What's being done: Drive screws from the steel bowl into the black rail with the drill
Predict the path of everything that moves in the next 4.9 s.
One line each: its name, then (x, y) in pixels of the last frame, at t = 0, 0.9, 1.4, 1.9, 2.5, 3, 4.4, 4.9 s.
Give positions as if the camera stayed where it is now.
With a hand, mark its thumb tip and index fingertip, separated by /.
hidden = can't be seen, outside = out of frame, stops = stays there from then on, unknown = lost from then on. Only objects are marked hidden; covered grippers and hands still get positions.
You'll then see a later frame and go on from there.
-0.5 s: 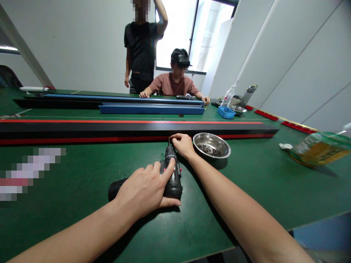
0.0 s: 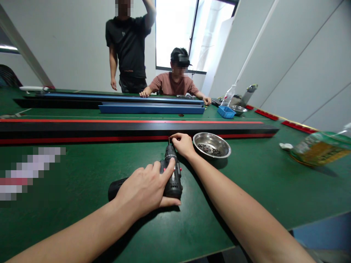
small dark screw: hidden hidden hidden hidden (200, 143) (200, 143) (177, 136) (169, 136)
left hand: (179, 201)/(174, 160) (175, 202)/(172, 163) (175, 202)/(173, 162) (175, 203)/(172, 162) (176, 201)/(173, 163) (176, 202)/(173, 163) (176, 206)/(174, 164) (176, 208)/(174, 165)
right hand: (174, 139)/(169, 139) (203, 138)/(197, 138) (202, 142)/(201, 146) (200, 142)/(199, 147) (202, 148)/(199, 143) (201, 146)/(199, 145) (178, 135)/(178, 138) (169, 135)/(169, 138)

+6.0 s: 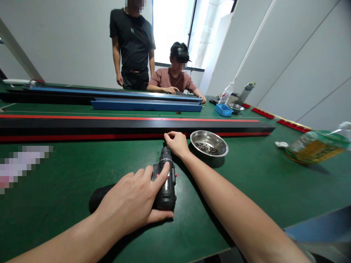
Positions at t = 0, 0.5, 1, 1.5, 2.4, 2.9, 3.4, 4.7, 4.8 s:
left hand: (171, 211)/(169, 165) (171, 210)/(169, 165) (171, 211)/(169, 165) (170, 210)/(169, 165) (171, 210)/(169, 166) (172, 210)/(170, 166) (173, 207)/(169, 163) (172, 203)/(169, 163) (171, 203)/(168, 163)
right hand: (165, 135)/(163, 137) (165, 135)/(163, 136) (165, 133)/(162, 136) (165, 133)/(163, 138) (170, 128)/(163, 136) (171, 127)/(164, 135) (174, 126)/(167, 134) (199, 133)/(197, 141) (200, 134)/(197, 142)

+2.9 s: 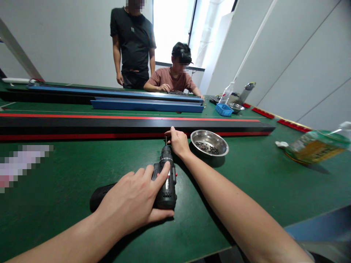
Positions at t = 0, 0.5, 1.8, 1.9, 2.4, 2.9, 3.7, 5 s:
right hand: (171, 127)/(164, 135) (175, 126)/(167, 133) (200, 132)/(197, 141) (200, 133)/(197, 141) (200, 138)/(199, 147) (201, 137)/(198, 144) (198, 143)/(198, 136) (198, 141)/(198, 135)

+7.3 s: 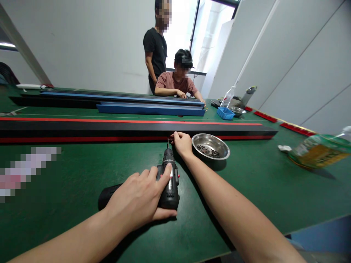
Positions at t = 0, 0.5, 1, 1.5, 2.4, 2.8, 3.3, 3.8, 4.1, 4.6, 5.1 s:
right hand: (174, 132)/(170, 137) (172, 133)/(168, 140) (174, 132)/(169, 135) (201, 132)/(199, 141) (199, 142)/(199, 151) (202, 140)/(198, 144) (202, 138)/(198, 141) (202, 139)/(197, 143) (198, 140)/(195, 137) (197, 139)/(197, 131) (197, 137)/(198, 133)

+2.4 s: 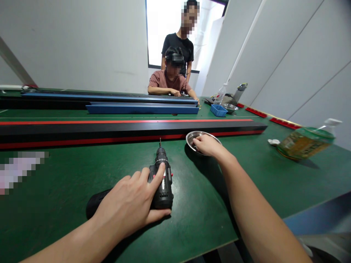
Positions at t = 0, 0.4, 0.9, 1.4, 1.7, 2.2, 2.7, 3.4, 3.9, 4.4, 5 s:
small dark screw: hidden hidden hidden hidden (191, 135) (192, 133) (192, 133) (164, 135) (162, 137) stops
right hand: (193, 140)/(194, 148) (196, 138)/(193, 142) (196, 136)/(192, 139) (196, 137)/(192, 141) (193, 138)/(189, 135) (192, 137)/(191, 129) (191, 135)/(192, 131) (165, 135)/(166, 134) (163, 136)/(165, 135) (165, 134)/(164, 135) (165, 134)/(162, 135)

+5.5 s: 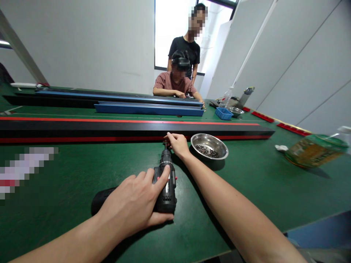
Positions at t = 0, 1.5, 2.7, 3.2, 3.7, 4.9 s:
black cordless drill: (164, 192) (165, 185) (166, 183) (168, 181) (169, 183) (171, 184)
left hand: (171, 212)/(169, 168) (174, 208)/(169, 164) (175, 200)/(171, 161) (183, 198)/(172, 159) (184, 196)/(174, 159) (185, 199)/(176, 161)
right hand: (167, 133)/(164, 139) (170, 136)/(166, 139) (169, 137)/(165, 139) (171, 136)/(167, 137) (185, 131)/(181, 135) (197, 146)/(197, 152)

